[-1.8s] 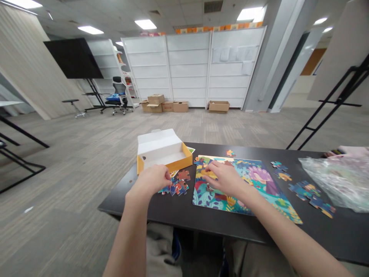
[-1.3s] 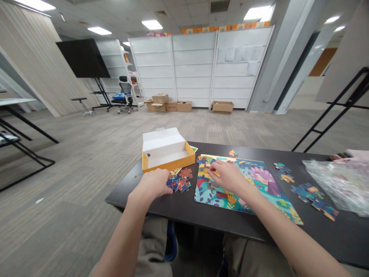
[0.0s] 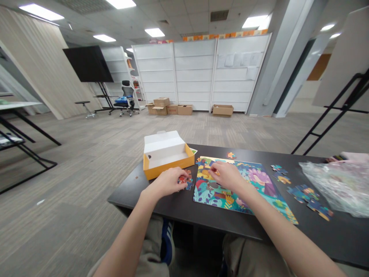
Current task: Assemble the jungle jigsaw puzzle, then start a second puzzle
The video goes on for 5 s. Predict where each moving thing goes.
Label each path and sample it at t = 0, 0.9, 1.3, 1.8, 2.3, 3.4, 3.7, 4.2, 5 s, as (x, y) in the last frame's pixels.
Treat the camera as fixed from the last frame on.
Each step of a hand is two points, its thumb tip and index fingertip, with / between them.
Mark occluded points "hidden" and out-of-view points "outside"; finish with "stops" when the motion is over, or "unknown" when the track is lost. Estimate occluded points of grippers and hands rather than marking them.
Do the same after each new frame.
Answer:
red and purple puzzle piece: (183, 180) (204, 165) (201, 165) (201, 168) (205, 174) (202, 171) stops
left hand: (186, 184)/(188, 179) (204, 160)/(204, 161) (196, 167)/(198, 164) (199, 178)/(200, 177) (203, 178)/(202, 177) (195, 159)/(195, 161) (176, 158)/(176, 160) (191, 171)/(191, 170) (222, 190)/(220, 179)
right hand: (210, 170)/(213, 174) (207, 168)/(203, 167) (206, 169)/(207, 167) (206, 172)/(206, 169) (207, 174)/(206, 174) (207, 163)/(206, 163) (202, 166)/(202, 165) (207, 157)/(207, 156) (246, 171)/(247, 173)

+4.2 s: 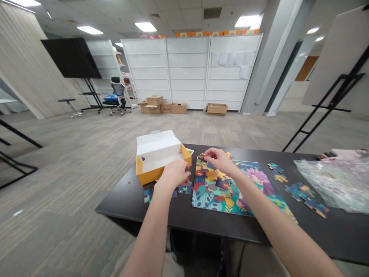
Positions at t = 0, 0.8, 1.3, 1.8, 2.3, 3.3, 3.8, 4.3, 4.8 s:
dark purple edge puzzle piece: hidden (248, 169) (221, 172) (218, 165) (201, 163) (201, 169) (202, 171) (202, 169) (201, 166)
left hand: (188, 173)/(188, 172) (222, 192)/(219, 181) (220, 174)/(227, 170) (216, 172)/(217, 171) (197, 164)/(199, 162) (196, 172)/(200, 173) (200, 172)/(201, 173) (202, 175)/(202, 174) (203, 174)/(203, 173)
right hand: (205, 158)/(205, 157) (245, 171)/(245, 173) (222, 178)/(219, 172) (222, 169)/(225, 164) (222, 167)/(223, 166) (222, 171)/(223, 171) (224, 168)/(225, 169) (221, 171)/(218, 170) (214, 172)/(216, 171)

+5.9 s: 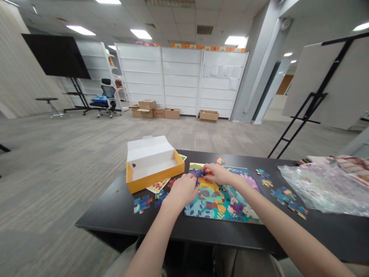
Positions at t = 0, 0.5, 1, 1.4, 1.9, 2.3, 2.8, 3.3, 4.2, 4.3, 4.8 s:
dark blue corner puzzle piece: (201, 173) (194, 167) stops
brown puzzle piece with yellow tip: hidden hidden hidden hidden hidden (219, 174) (219, 174) (219, 173) (211, 182) (210, 181) (208, 178)
left hand: (198, 187)/(196, 183) (197, 187)/(195, 183) (197, 187)/(195, 184) (197, 187)/(196, 184) (198, 187)/(196, 185) (197, 186)/(196, 185) (197, 185)/(196, 184) (198, 183)/(196, 182) (205, 181)/(209, 175) (205, 180)/(210, 175) (203, 181)/(203, 171)
right hand: (206, 178)/(203, 174) (197, 171)/(195, 169) (196, 169)/(192, 168) (194, 168)/(191, 168) (199, 167)/(194, 166) (227, 164)/(224, 162) (231, 168)/(230, 169) (216, 176)/(217, 167) (216, 182)/(211, 174) (214, 181)/(211, 175) (213, 180)/(212, 174)

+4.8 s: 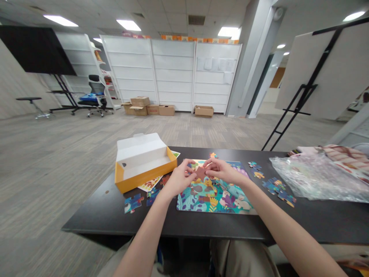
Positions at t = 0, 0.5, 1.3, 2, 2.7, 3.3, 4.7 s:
brown puzzle piece with yellow tip: (200, 173) (200, 179) (196, 186) (198, 190) stops
brown and teal puzzle piece: hidden hidden hidden (234, 171) (234, 173) (209, 181) (205, 187)
left hand: (196, 176)/(196, 166) (196, 177)/(197, 175) (192, 192)/(189, 190) (191, 192)/(194, 187) (197, 177)/(198, 179) (200, 185)/(202, 184) (196, 185)/(196, 185)
right hand: (205, 174)/(205, 169) (202, 189)/(203, 179) (200, 192)/(201, 186) (225, 157)/(225, 159) (235, 181)/(234, 172) (210, 186)/(208, 184) (208, 189)/(207, 183)

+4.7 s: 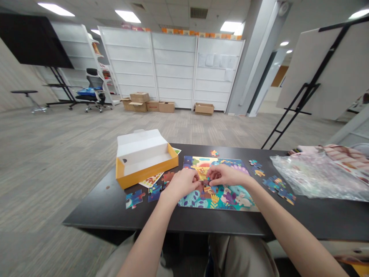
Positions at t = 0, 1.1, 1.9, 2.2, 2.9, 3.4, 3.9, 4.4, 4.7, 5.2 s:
orange and yellow puzzle piece: (214, 152) (214, 152) (214, 152) (214, 152) (213, 153) (213, 152) (210, 178) (208, 181) stops
left hand: (197, 183)/(198, 182) (203, 180)/(204, 180) (202, 180)/(204, 181) (203, 180)/(204, 180) (202, 179)/(202, 180) (201, 179)/(203, 181) (203, 177)/(205, 179) (211, 191)/(206, 183) (208, 191)/(206, 185) (207, 192)/(204, 185)
right hand: (209, 186)/(208, 180) (223, 179)/(224, 174) (237, 166)/(238, 167) (223, 157)/(220, 156) (211, 155)/(217, 158) (214, 152)/(215, 149) (211, 182)/(216, 181) (213, 189)/(214, 182) (214, 173)/(218, 174) (209, 173)/(202, 168)

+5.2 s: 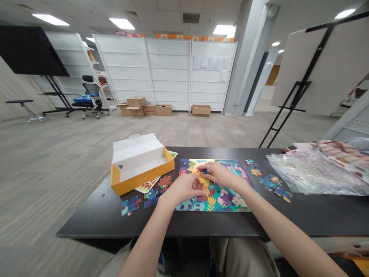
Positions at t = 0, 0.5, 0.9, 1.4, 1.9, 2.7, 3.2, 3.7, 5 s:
yellow and blue puzzle piece: (256, 172) (256, 172) (256, 172) (256, 172) (255, 172) (246, 164) (243, 162) (256, 170) (256, 172)
reddish-brown puzzle piece: (165, 181) (165, 181) (165, 181) (165, 181) (165, 181) (165, 181) (166, 181) (167, 182) (193, 177)
left hand: (204, 194)/(200, 187) (203, 194)/(199, 186) (204, 195)/(203, 183) (203, 194)/(204, 187) (202, 193)/(203, 187) (202, 194)/(201, 187) (181, 176)/(183, 175) (161, 184)/(166, 178) (186, 172)/(193, 166)
right hand: (205, 175)/(199, 170) (205, 176)/(208, 174) (205, 179)/(207, 176) (206, 179)/(206, 179) (253, 172)/(253, 170) (242, 162)/(254, 165) (242, 159)/(242, 156) (257, 168)/(253, 165) (196, 176)/(196, 172)

